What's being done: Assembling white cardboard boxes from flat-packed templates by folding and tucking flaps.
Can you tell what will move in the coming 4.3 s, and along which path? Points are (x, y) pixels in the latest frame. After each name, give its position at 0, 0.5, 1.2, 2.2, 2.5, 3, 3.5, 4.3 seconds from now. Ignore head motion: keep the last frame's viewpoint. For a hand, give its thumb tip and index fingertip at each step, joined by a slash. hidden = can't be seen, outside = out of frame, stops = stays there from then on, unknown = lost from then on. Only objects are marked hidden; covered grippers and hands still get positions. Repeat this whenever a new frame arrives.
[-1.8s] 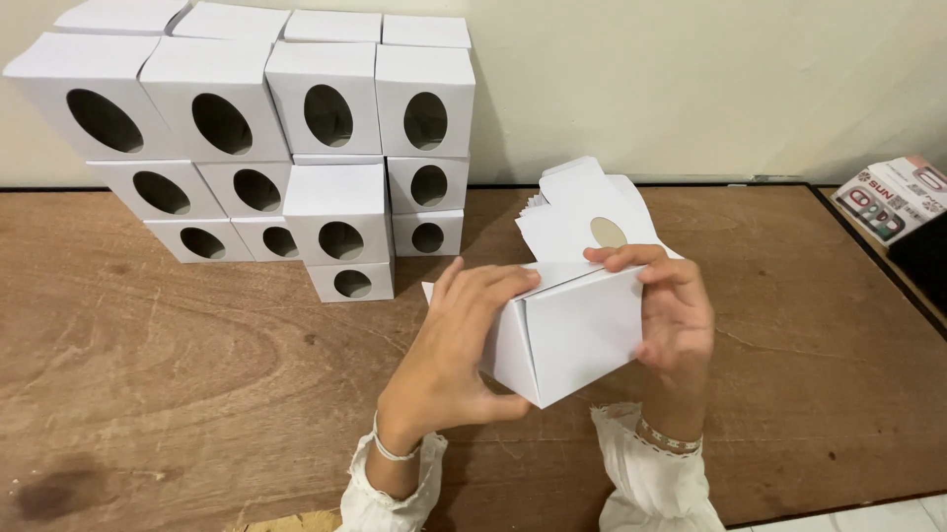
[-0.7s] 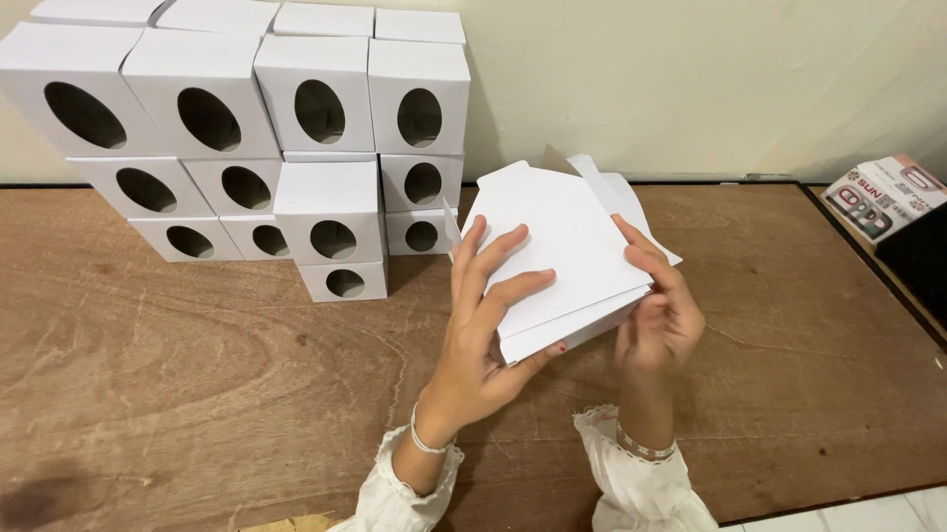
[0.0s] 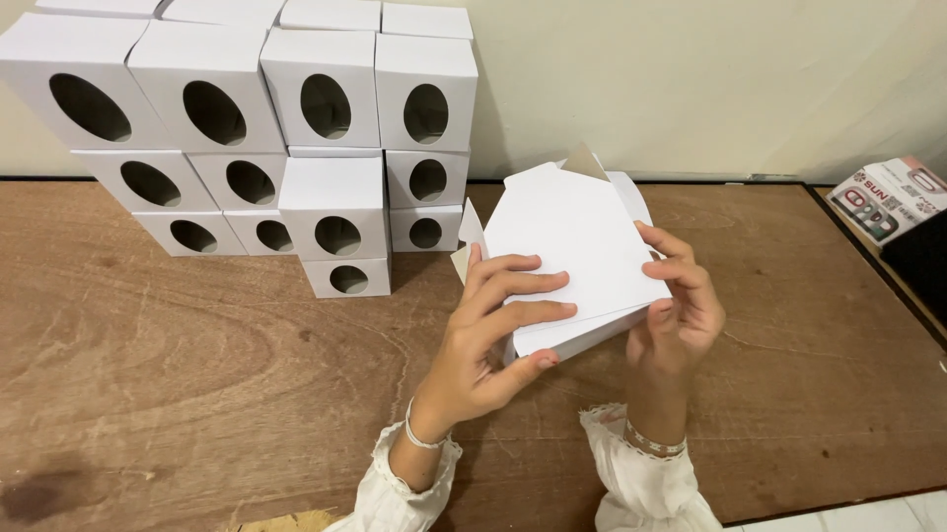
white cardboard box with oval window: (565, 263) (545, 259) (530, 262) (547, 308) (558, 317) (559, 340) (542, 339) (528, 303)
left hand: (556, 352)/(570, 318) (546, 376)/(590, 331) (521, 351)/(542, 317) (483, 306)/(491, 254) (492, 327)/(509, 297) (507, 345)/(504, 366) (485, 326)/(478, 374) (503, 289)/(488, 335)
right hand: (660, 300)/(646, 276) (608, 334)/(623, 276) (608, 314)/(605, 284) (580, 313)/(597, 211) (627, 313)/(633, 226) (621, 315)/(595, 236) (590, 317)/(578, 249) (533, 378)/(586, 230)

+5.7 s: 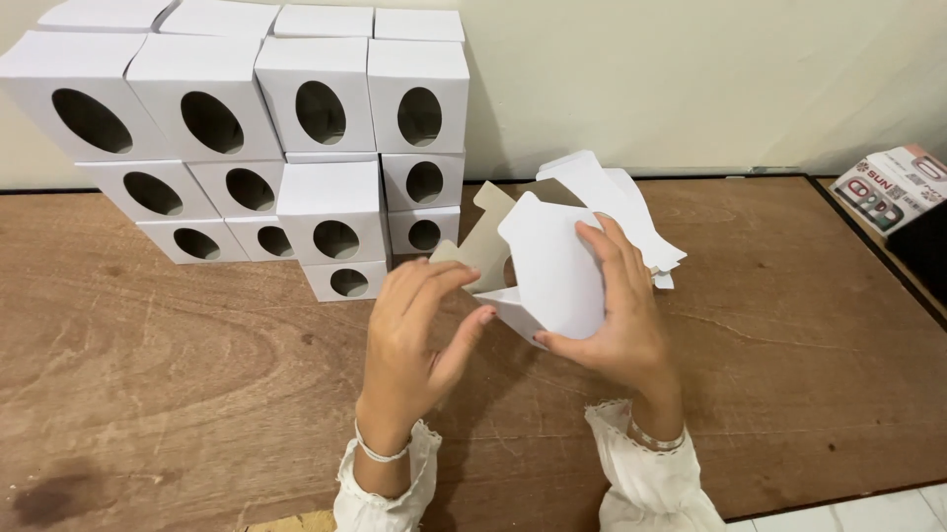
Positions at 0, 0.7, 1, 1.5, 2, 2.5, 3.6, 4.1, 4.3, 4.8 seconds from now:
white cardboard box with oval window: (539, 269) (519, 272) (527, 277) (545, 269) (525, 289) (514, 297) (517, 318) (522, 322) (519, 318) (538, 276)
left hand: (491, 307)/(476, 278) (520, 301)/(509, 276) (515, 301)/(494, 272) (514, 318)/(500, 333) (513, 315)/(489, 346) (489, 290)/(486, 341) (467, 265)/(475, 320) (539, 348)/(528, 374) (545, 365)/(535, 376) (525, 304)/(485, 281)
right hand: (536, 340)/(577, 227) (508, 340)/(524, 254) (516, 337)/(600, 232) (530, 334)/(626, 241) (525, 353)/(581, 252) (524, 365)/(558, 265) (535, 381)/(526, 298) (548, 384)/(564, 256) (553, 392)/(562, 260) (532, 316)/(573, 252)

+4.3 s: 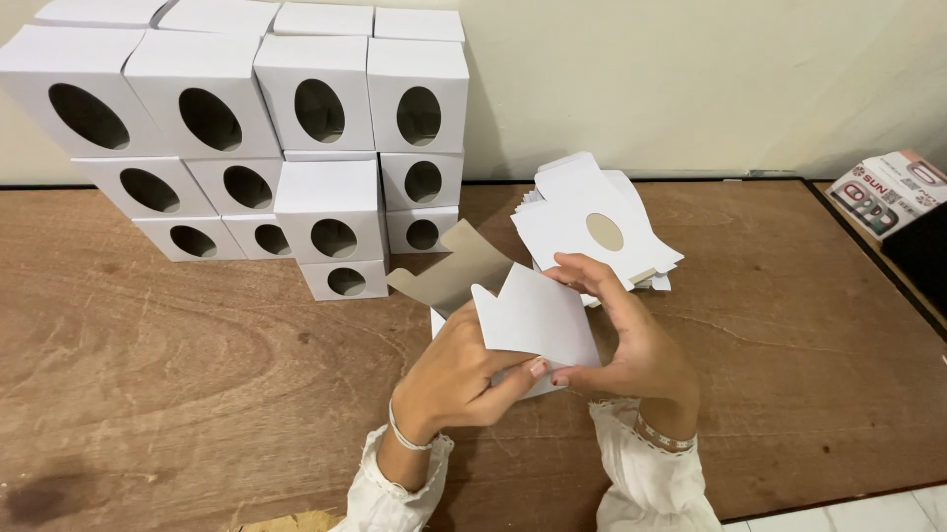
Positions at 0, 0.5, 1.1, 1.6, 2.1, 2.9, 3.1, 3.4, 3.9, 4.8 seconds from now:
white cardboard box with oval window: (518, 316) (537, 275) (542, 276) (539, 278) (522, 280) (570, 274) (565, 264) (545, 262) (514, 267) (529, 268)
left hand: (543, 363)/(534, 374) (524, 303)/(484, 279) (518, 305)/(515, 305) (517, 295)/(512, 308) (486, 290)/(494, 324) (513, 299)/(510, 284) (532, 303)/(509, 283) (536, 287)/(493, 259) (506, 298)/(470, 307) (517, 293)/(460, 245)
right hand: (551, 391)/(561, 259) (531, 315)/(572, 251) (532, 320)/(574, 273) (531, 329)/(562, 280) (521, 337)/(528, 290) (543, 352)/(634, 233) (530, 313)/(604, 234) (527, 307)/(577, 256) (506, 325)/(564, 237) (516, 317)/(562, 263)

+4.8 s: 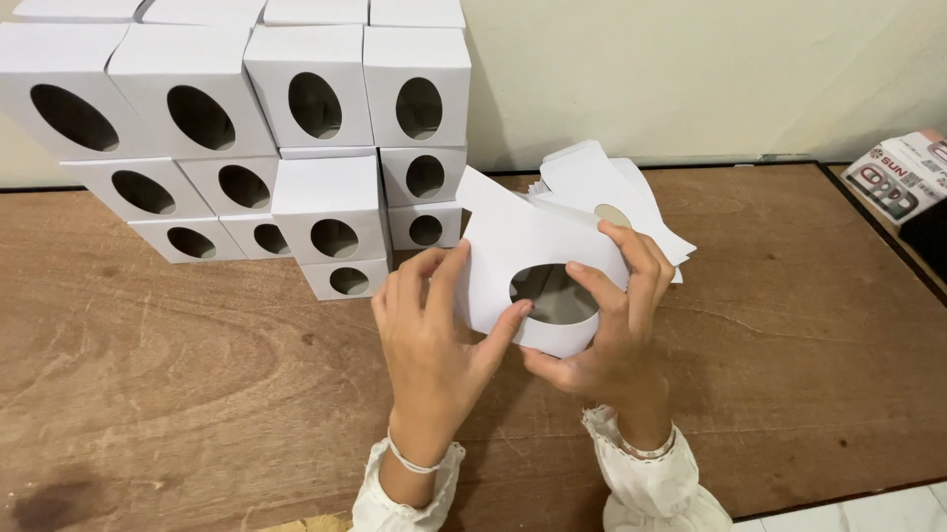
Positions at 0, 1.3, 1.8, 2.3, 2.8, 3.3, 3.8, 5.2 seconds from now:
white cardboard box with oval window: (539, 272) (530, 283) (531, 277) (509, 284) (495, 302) (519, 289) (537, 274) (570, 254)
left hand: (526, 298)/(464, 249) (498, 285)/(490, 253) (502, 302)/(513, 281) (475, 273)/(467, 267) (450, 265)/(462, 289) (476, 274)/(478, 305) (505, 286)/(488, 314) (485, 286)/(472, 291)
right hand: (525, 321)/(574, 267) (514, 336)/(524, 265) (525, 336)/(539, 265) (508, 344)/(502, 276) (505, 363)/(480, 297) (520, 356)/(515, 282) (531, 331)/(543, 261) (564, 321)/(636, 222)

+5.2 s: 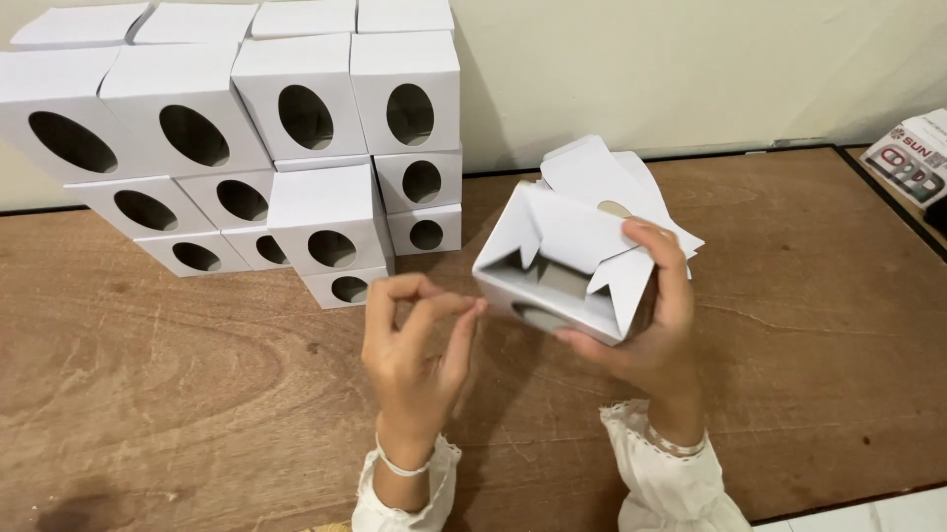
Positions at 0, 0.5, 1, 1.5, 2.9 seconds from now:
white cardboard box with oval window: (562, 263) (512, 281) (522, 294) (515, 291) (545, 289)
left hand: (476, 299)/(463, 304) (475, 314)/(476, 322) (512, 323)/(485, 329) (500, 347)/(504, 311) (528, 369)/(508, 327)
right hand: (559, 331)/(630, 227) (542, 324)/(551, 278) (534, 333)/(551, 276) (542, 340)/(546, 295) (568, 367)/(603, 219)

